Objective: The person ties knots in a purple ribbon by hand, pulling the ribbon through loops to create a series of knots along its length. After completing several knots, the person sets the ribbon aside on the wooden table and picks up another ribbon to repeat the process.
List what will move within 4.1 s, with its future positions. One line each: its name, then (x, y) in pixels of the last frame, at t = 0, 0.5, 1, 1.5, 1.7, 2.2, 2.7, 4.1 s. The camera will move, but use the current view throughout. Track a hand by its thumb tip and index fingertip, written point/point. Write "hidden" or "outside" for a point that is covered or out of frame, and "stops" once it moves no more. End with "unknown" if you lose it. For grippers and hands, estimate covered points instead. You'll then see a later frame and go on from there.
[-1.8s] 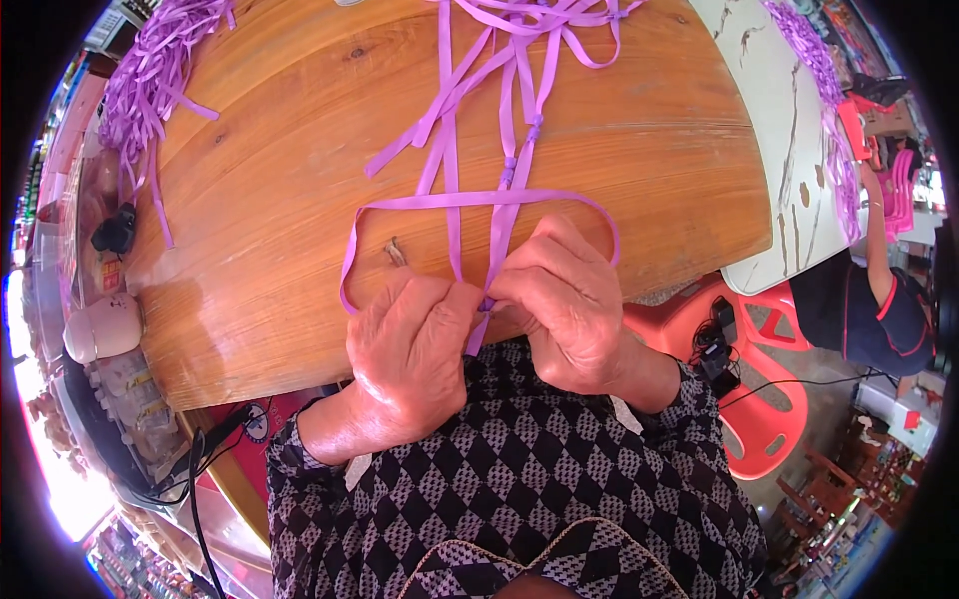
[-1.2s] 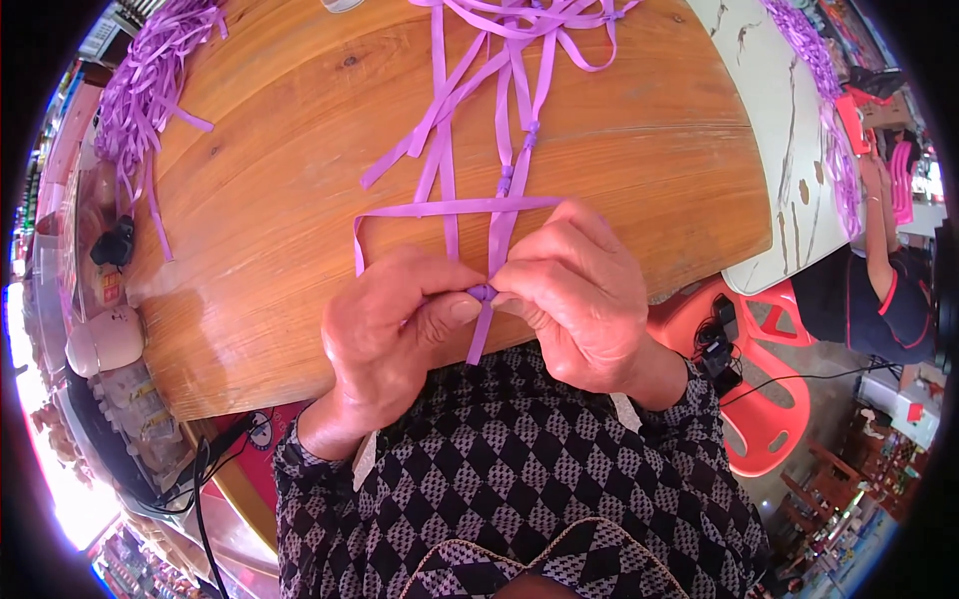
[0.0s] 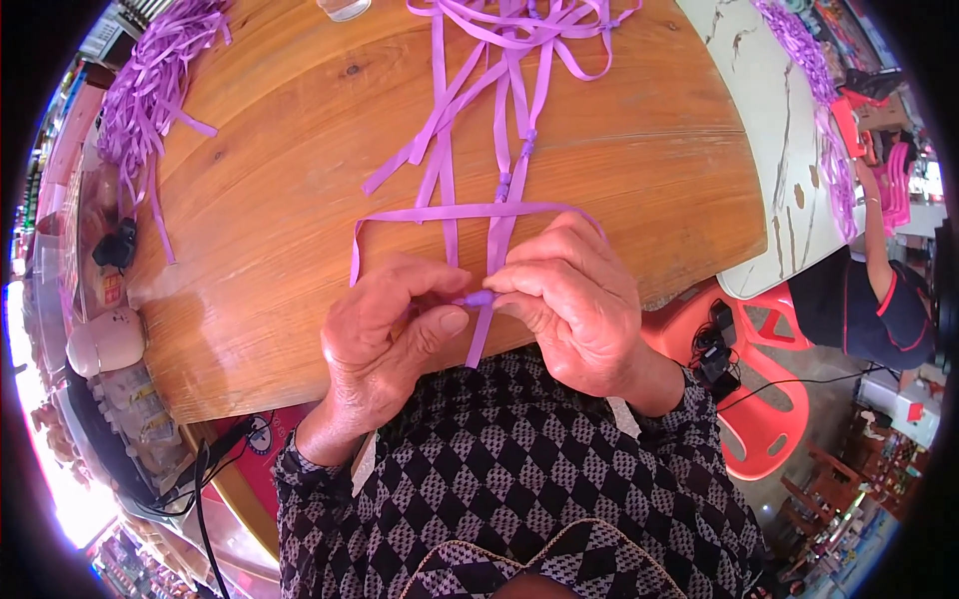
purple ribbon: (474, 211) (678, 127) (789, 143) stops
purple ribbon: (445, 156) (445, 156) (445, 156) (454, 144) (447, 155) (236, 291) (261, 246) (344, 382)
left hand: (467, 316)/(458, 275) (378, 260)/(378, 216) (466, 274)/(511, 250) (473, 305)/(470, 296) (399, 305)/(388, 297) (150, 276)/(149, 271) (451, 325)/(450, 272) (388, 280)/(406, 250)
right hand: (493, 304)/(505, 279) (842, 104)/(841, 86) (720, 104)/(714, 79) (536, 251)/(525, 222) (479, 266)/(461, 238) (505, 278)/(510, 259) (469, 316)/(466, 292) (489, 281)/(483, 269)

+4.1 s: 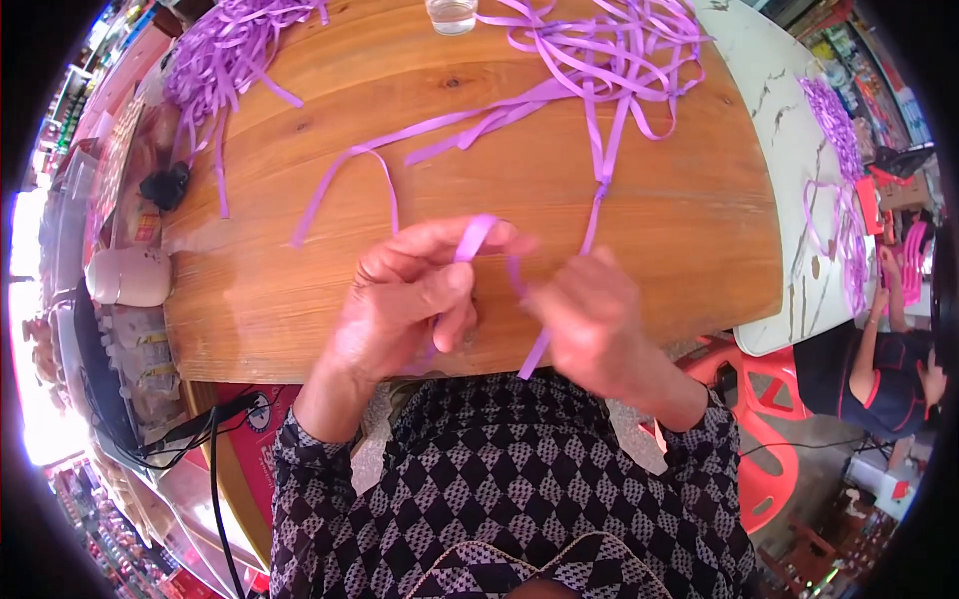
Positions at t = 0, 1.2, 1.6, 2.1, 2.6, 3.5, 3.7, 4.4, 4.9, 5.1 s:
purple ribbon: (412, 359) (414, 292) (450, 408) (414, 302) (402, 292) (436, 389) (449, 409) (457, 355) (421, 256) (369, 337)
left hand: (473, 274)/(491, 251) (506, 313)/(487, 302) (512, 317)/(510, 327) (517, 317)/(513, 300) (502, 307)/(504, 324) (506, 298)/(502, 312) (499, 280)/(510, 307) (470, 263)/(479, 250) (500, 292)/(506, 255) (524, 313)/(525, 291)
right hand: (546, 297)/(544, 285) (524, 308)/(515, 271) (528, 295)/(526, 271) (525, 309)/(521, 282) (520, 307)/(525, 281) (529, 299)/(533, 283) (533, 301)/(539, 287) (563, 321)/(573, 313) (549, 318)/(563, 319) (557, 311)/(573, 316)

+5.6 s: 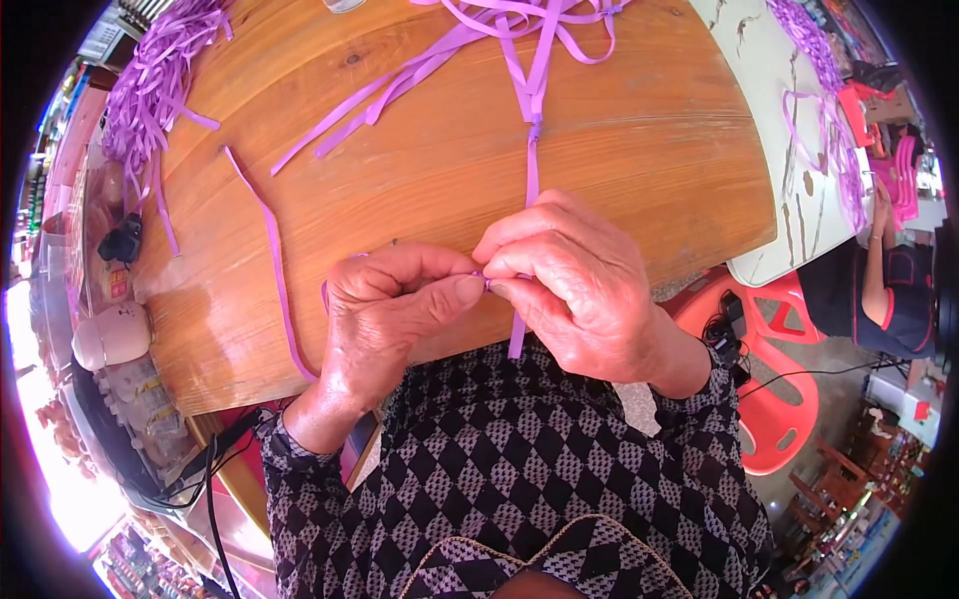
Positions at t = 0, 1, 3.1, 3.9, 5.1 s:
purple ribbon: (312, 371) (303, 382) (344, 305) (347, 305) (343, 326)
left hand: (474, 285)/(471, 273) (490, 277)/(486, 275) (497, 281)/(490, 288) (511, 284)/(499, 285) (485, 330)/(479, 321)
right hand: (503, 280)/(504, 268) (507, 286)/(521, 261) (522, 274)/(522, 263) (528, 277)/(530, 273) (524, 326)/(534, 312)

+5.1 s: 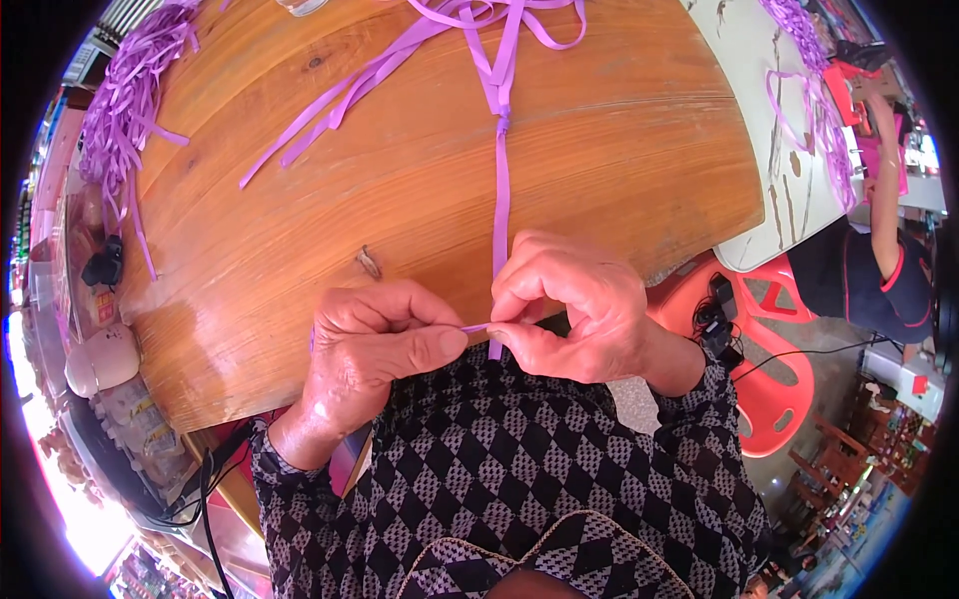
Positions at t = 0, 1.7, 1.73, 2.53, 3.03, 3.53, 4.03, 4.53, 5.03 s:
purple ribbon: (315, 341) (322, 247) (300, 259) (307, 317) (294, 314) (300, 317) (302, 319) (339, 334) (299, 320)
left hand: (461, 336)/(454, 327) (215, 223)/(177, 151) (289, 244)/(249, 154) (485, 318)/(495, 288) (436, 296)/(429, 261) (420, 270)/(436, 283) (424, 269)/(455, 263) (326, 274)/(312, 225) (456, 321)/(448, 275)
right hand: (501, 329)/(509, 316) (531, 218)/(529, 223) (518, 226)/(516, 229) (498, 264)/(495, 251) (461, 297)/(452, 289) (471, 280)/(465, 259) (481, 273)/(493, 262) (503, 317)/(512, 307) (499, 297)/(495, 297)

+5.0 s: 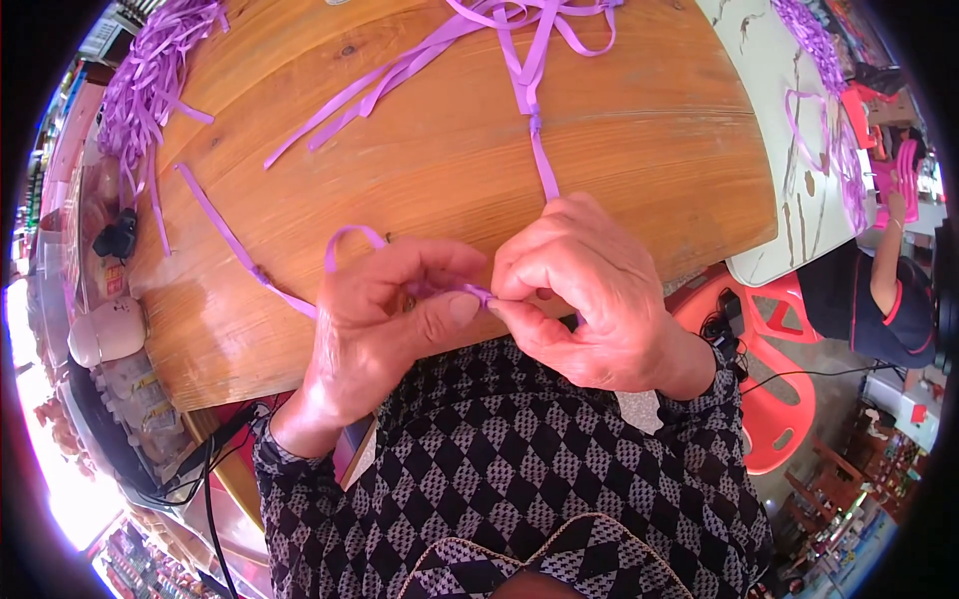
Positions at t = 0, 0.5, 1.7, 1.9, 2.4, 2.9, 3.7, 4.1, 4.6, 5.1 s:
purple ribbon: (322, 299) (331, 317) (340, 312) (338, 314) (346, 320) (356, 315) (352, 312) (354, 313) (337, 310) (340, 317)
left hand: (480, 311)/(474, 266) (493, 290)/(496, 282) (502, 326)/(493, 291) (492, 310)/(488, 301) (494, 305)/(489, 306) (488, 297)/(491, 308) (491, 304)/(495, 301) (493, 322)/(490, 323) (482, 322)/(481, 320) (454, 353)/(445, 334)
right hand: (521, 291)/(521, 289) (506, 309)/(515, 264) (508, 317)/(515, 301) (507, 321)/(516, 292) (518, 303)/(518, 290) (521, 296)/(523, 279) (520, 309)/(526, 281) (519, 339)/(525, 325) (505, 347)/(514, 317) (579, 330)/(598, 319)

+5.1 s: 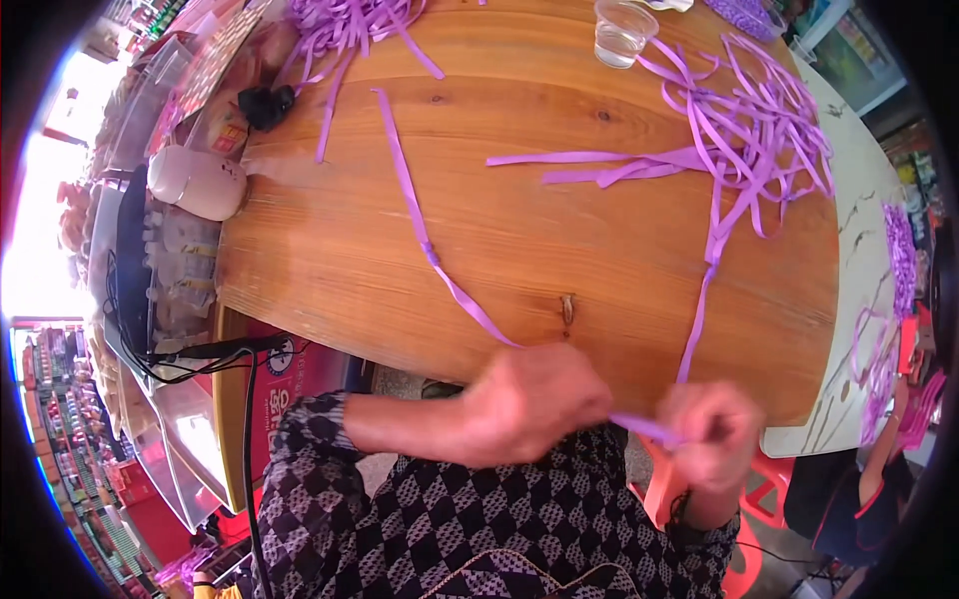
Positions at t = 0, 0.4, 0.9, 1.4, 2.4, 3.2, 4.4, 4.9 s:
purple ribbon: (494, 329) (516, 245) (586, 296) (643, 321) (619, 319) (651, 320) (708, 324) (709, 325)
left hand: (582, 409)/(590, 393) (422, 253)/(435, 230) (536, 372)/(533, 359) (373, 265)/(358, 269) (502, 283)/(518, 234) (579, 312)/(628, 305) (604, 359)/(610, 340) (614, 366)/(625, 343)
right hand: (674, 432)/(693, 430) (740, 322)/(749, 309) (534, 382)/(545, 350) (793, 345)/(795, 337) (741, 342)/(745, 307) (650, 345)/(643, 337) (641, 362)/(649, 341) (638, 361)/(648, 346)

